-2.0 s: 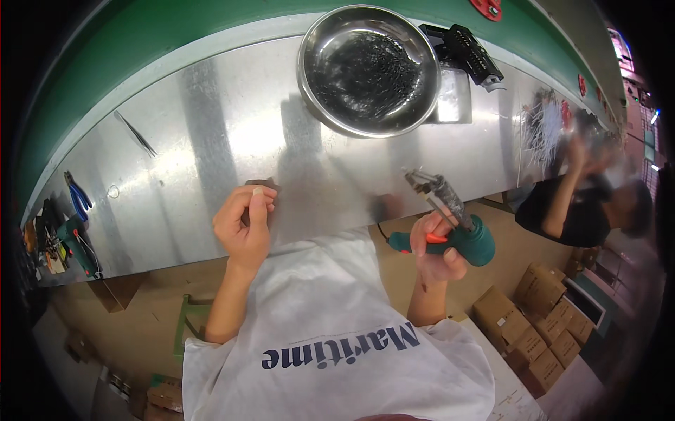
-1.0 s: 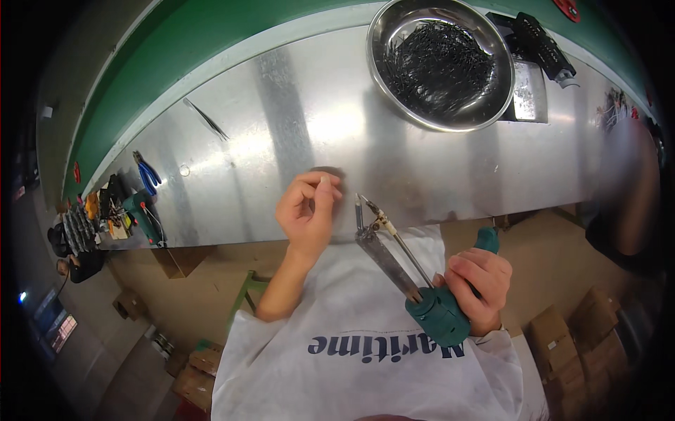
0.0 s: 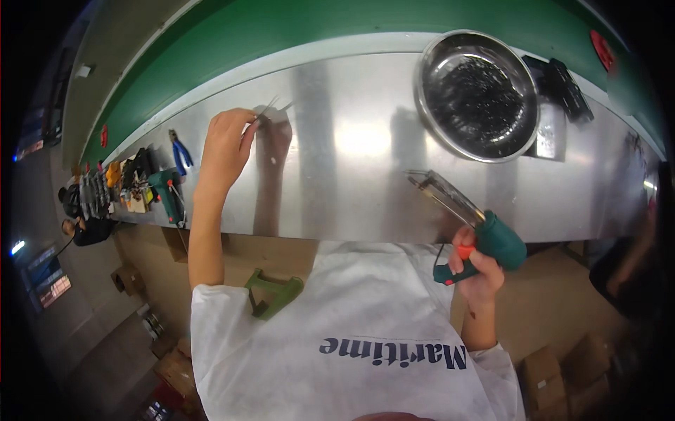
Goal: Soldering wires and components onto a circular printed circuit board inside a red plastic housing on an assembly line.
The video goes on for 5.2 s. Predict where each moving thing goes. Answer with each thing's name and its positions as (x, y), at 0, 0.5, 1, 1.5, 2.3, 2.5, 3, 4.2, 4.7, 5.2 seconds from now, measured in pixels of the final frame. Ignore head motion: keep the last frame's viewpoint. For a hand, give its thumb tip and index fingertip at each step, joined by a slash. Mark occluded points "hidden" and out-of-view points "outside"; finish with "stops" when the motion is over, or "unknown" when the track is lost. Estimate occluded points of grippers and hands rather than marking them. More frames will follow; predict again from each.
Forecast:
teal soldering gun: (494, 236) (481, 225) (485, 233) (486, 234) (482, 234) (490, 232) (493, 233) (494, 238) (490, 267) (442, 302)
metal tweezers: (259, 115) (361, 183) (376, 187) (370, 185) (354, 183) (284, 141) (368, 184) (351, 169) (383, 192) (342, 200)
left hand: (253, 127)/(253, 120) (340, 203)/(341, 188) (350, 208)/(358, 190) (347, 203)/(356, 185) (332, 197)/(337, 178) (289, 174)/(287, 154) (338, 205)/(343, 183) (323, 192)/(324, 171) (347, 210)/(353, 187) (312, 210)/(313, 188)
right hand: (476, 255)/(466, 239) (476, 241)/(458, 236) (471, 252)/(455, 241) (470, 253)/(456, 240) (465, 254)/(451, 239) (474, 251)/(460, 237) (478, 252)/(463, 238) (478, 257)/(465, 242) (461, 277)/(462, 254) (429, 278)/(441, 264)

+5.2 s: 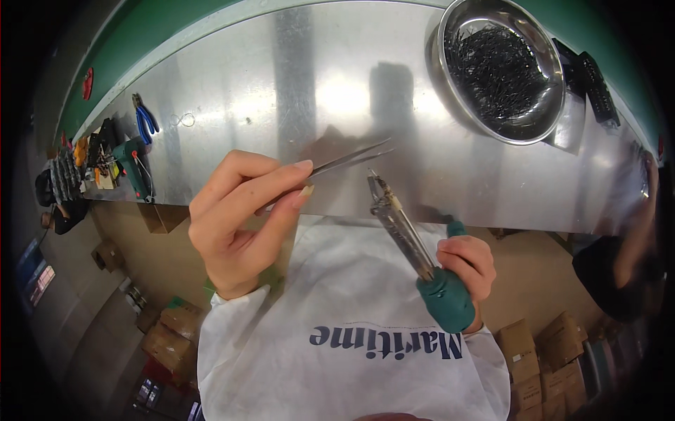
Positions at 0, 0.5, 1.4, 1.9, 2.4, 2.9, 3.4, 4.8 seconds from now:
teal soldering gun: (443, 293) (410, 298) (404, 296) (408, 299) (469, 272) (521, 235) (532, 235) (530, 231)
metal tweezers: (329, 165) (301, 209) (280, 196) (274, 175) (216, 121) (180, 102) (172, 116) (172, 116)
round red housing with circuit board: (88, 83) (88, 83) (88, 83) (88, 83) (88, 83) (88, 83) (103, 55) (396, 147)
left hand: (297, 186)/(299, 159) (266, 224)/(282, 202) (254, 221)/(262, 188) (255, 197)/(265, 175) (211, 130)/(208, 122) (180, 109)/(170, 106) (110, 68)/(99, 83) (483, 66)/(490, 60)
right hand: (429, 264)/(445, 251) (412, 265)/(425, 259) (411, 261)/(419, 258) (413, 263)/(422, 260) (447, 246)/(460, 234) (500, 239)/(500, 218) (521, 244)/(512, 223) (522, 238)/(510, 216)

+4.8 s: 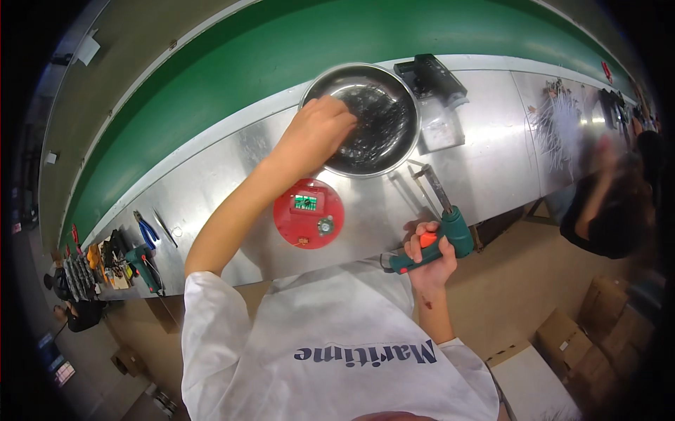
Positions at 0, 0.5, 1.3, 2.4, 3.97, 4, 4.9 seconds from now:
teal soldering gun: (454, 230) (433, 232) (406, 222) (367, 217) (378, 216) (383, 219) (424, 255)
left hand: (348, 128)/(352, 120) (298, 236)/(300, 228) (300, 258)/(298, 249) (329, 256)/(327, 246) (316, 244)/(315, 237) (314, 241)/(313, 235) (312, 230)/(310, 228)
right hand: (447, 240)/(428, 227) (405, 246)/(405, 230) (365, 248)/(377, 222) (332, 244)/(337, 221) (346, 235)/(351, 218) (352, 235)/(356, 219) (394, 271)/(398, 249)

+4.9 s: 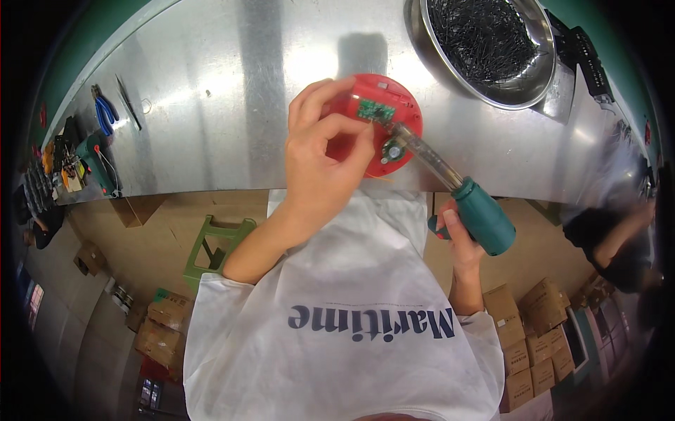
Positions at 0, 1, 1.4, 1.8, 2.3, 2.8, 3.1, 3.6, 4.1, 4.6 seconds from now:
teal soldering gun: (480, 212) (473, 219) (494, 205) (493, 197) (495, 195) (494, 196) (495, 195) (497, 201) stops
left hand: (366, 133)/(365, 130) (364, 130)/(364, 128) (364, 135)/(363, 131) (360, 134)/(359, 125) (354, 184)/(362, 174) (342, 133)/(344, 125) (357, 132)/(358, 123) (360, 133)/(362, 131) stops
right hand: (438, 214)/(450, 191) (440, 220)/(448, 204) (465, 212)/(463, 181) (466, 206)/(461, 181) (467, 201)/(465, 181) (464, 206)/(459, 180) (461, 206)/(457, 178) (460, 207)/(462, 189) stops

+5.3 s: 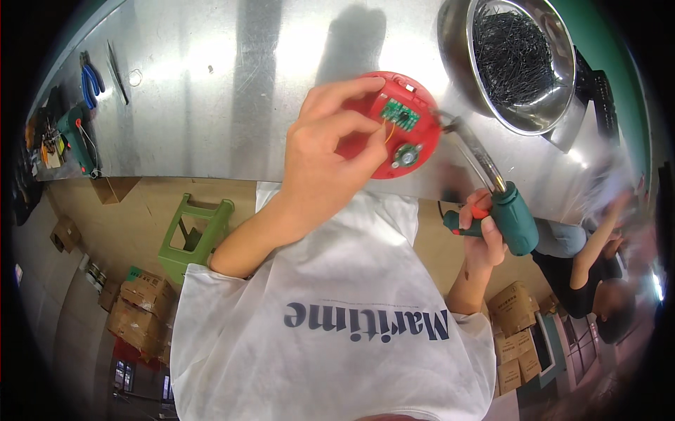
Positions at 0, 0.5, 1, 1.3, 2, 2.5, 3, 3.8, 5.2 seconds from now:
teal soldering gun: (512, 215) (508, 213) (508, 223) (533, 245) (539, 232) (519, 218) (511, 218) (515, 216) (497, 201)
round red housing with circuit board: (389, 124) (382, 124) outside outside outside stops
round red housing with circuit board: hidden hidden hidden hidden hidden hidden (433, 125) (409, 127) (409, 127)
left hand: (376, 134)/(376, 133) (378, 136)/(373, 126) outside unknown
right hand: (481, 225)/(481, 192) (487, 218)/(482, 200) (494, 228)/(486, 209) (524, 241)/(521, 228) (537, 228)/(530, 211) (510, 223)/(505, 205) (500, 221)/(493, 205) (506, 218)/(496, 203) (437, 216)/(464, 185)

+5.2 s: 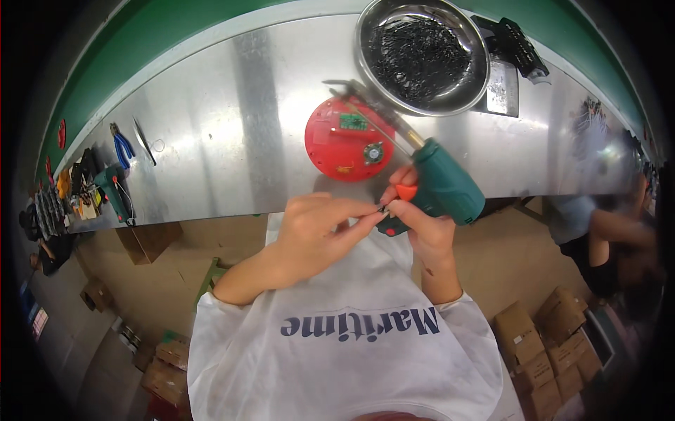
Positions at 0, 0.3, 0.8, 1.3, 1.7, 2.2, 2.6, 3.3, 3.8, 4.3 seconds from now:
teal soldering gun: (443, 180) (439, 181) (465, 166) (417, 155) (413, 164) (421, 163) (385, 157) (392, 154) (410, 160) (433, 174)
round red housing with circuit board: (349, 139) (349, 139) (349, 139) (349, 139) (349, 139) (349, 139) (349, 139) (349, 139) (349, 139) (338, 152)
left hand: (373, 216)/(373, 210) (372, 212)/(369, 207) (343, 165)/(343, 157) (350, 182)/(358, 172) (348, 189)/(357, 177) (355, 188)/(360, 179) (337, 185)/(341, 179) (339, 184)/(343, 180) (352, 190)/(353, 182) (339, 175)/(341, 167)
right hand: (392, 209)/(405, 176) (387, 209)/(402, 177) (412, 184)/(432, 157) (373, 172)/(385, 146) (368, 180)/(380, 150) (369, 180)/(379, 153) (351, 172)/(361, 152) (357, 170)/(361, 157) (366, 180)/(375, 161) (396, 182)/(399, 170)

